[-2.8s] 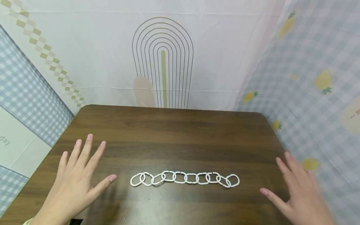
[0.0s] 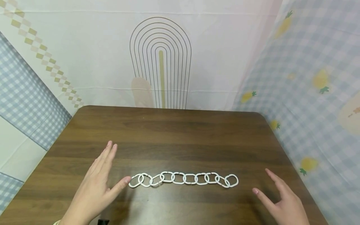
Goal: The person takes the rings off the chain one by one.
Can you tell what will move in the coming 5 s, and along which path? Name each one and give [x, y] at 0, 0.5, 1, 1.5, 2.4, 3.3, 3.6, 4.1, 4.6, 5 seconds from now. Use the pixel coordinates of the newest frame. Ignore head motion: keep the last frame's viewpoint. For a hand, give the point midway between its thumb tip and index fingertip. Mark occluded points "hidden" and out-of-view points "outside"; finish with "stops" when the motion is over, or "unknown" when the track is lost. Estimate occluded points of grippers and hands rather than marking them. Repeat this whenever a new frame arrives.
left hand: [125, 162] [128, 161] [132, 163] [137, 164] [145, 169] [157, 175] [160, 175] [166, 175] [173, 174] [174, 174]
right hand: [261, 179] [259, 180] [257, 182] [254, 183] [251, 184] [246, 184] [244, 184] [242, 185] [240, 185] [239, 185]

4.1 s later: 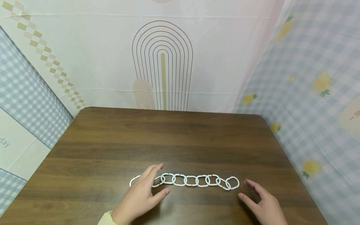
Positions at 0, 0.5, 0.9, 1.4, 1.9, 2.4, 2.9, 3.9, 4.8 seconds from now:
left hand: [167, 176] [174, 175] [175, 175] [178, 175] [180, 175] [182, 176] [185, 177] [193, 183] [198, 185]
right hand: [243, 187] [241, 187] [240, 187] [239, 187] [238, 186] [238, 186] stops

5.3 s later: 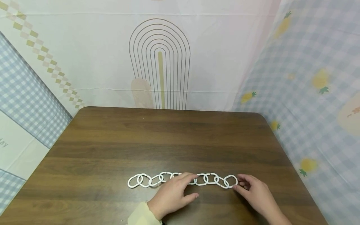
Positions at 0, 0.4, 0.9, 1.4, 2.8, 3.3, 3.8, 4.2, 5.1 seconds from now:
left hand: [199, 184] [202, 185] [203, 184] [205, 183] [215, 183] [217, 183] [219, 183] [220, 181] [219, 183]

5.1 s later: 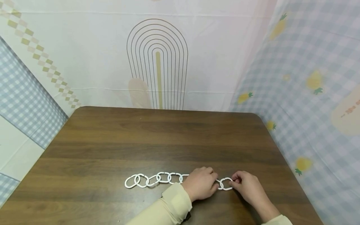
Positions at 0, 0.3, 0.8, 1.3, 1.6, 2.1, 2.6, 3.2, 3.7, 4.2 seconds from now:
right hand: [231, 182] [232, 182] [231, 182] [232, 182] [232, 182] [233, 177] [233, 174] [233, 175] [231, 177] [229, 181]

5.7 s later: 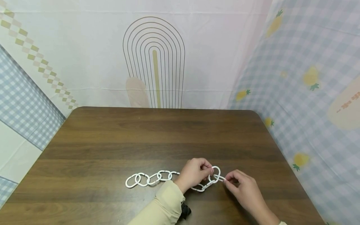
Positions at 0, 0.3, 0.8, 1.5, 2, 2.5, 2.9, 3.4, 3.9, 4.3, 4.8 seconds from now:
white plastic ring chain: [170, 176] [170, 175] [170, 176] [168, 175] [164, 175] stops
white plastic ring: [220, 178] [219, 178] [219, 178] [221, 178] [223, 175] [225, 175] [226, 174] [226, 174] [228, 172] [227, 170] [226, 164]
left hand: [214, 171] [213, 171] [212, 172] [209, 167] [207, 166] [207, 165] stops
right hand: [226, 181] [225, 181] [225, 182] [227, 182] [229, 177] [229, 173] [229, 171] [228, 169] [227, 165] [226, 163] [224, 158]

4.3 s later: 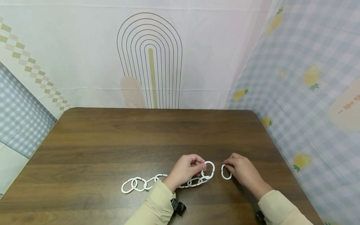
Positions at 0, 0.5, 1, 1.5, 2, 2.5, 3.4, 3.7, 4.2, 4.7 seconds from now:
white plastic ring: [227, 172] [225, 166] [224, 162] [223, 159] [222, 157] stops
right hand: [226, 164] [224, 159] [223, 155] [222, 153] [221, 152] [220, 150] [221, 149] [221, 150] [221, 151] [219, 154]

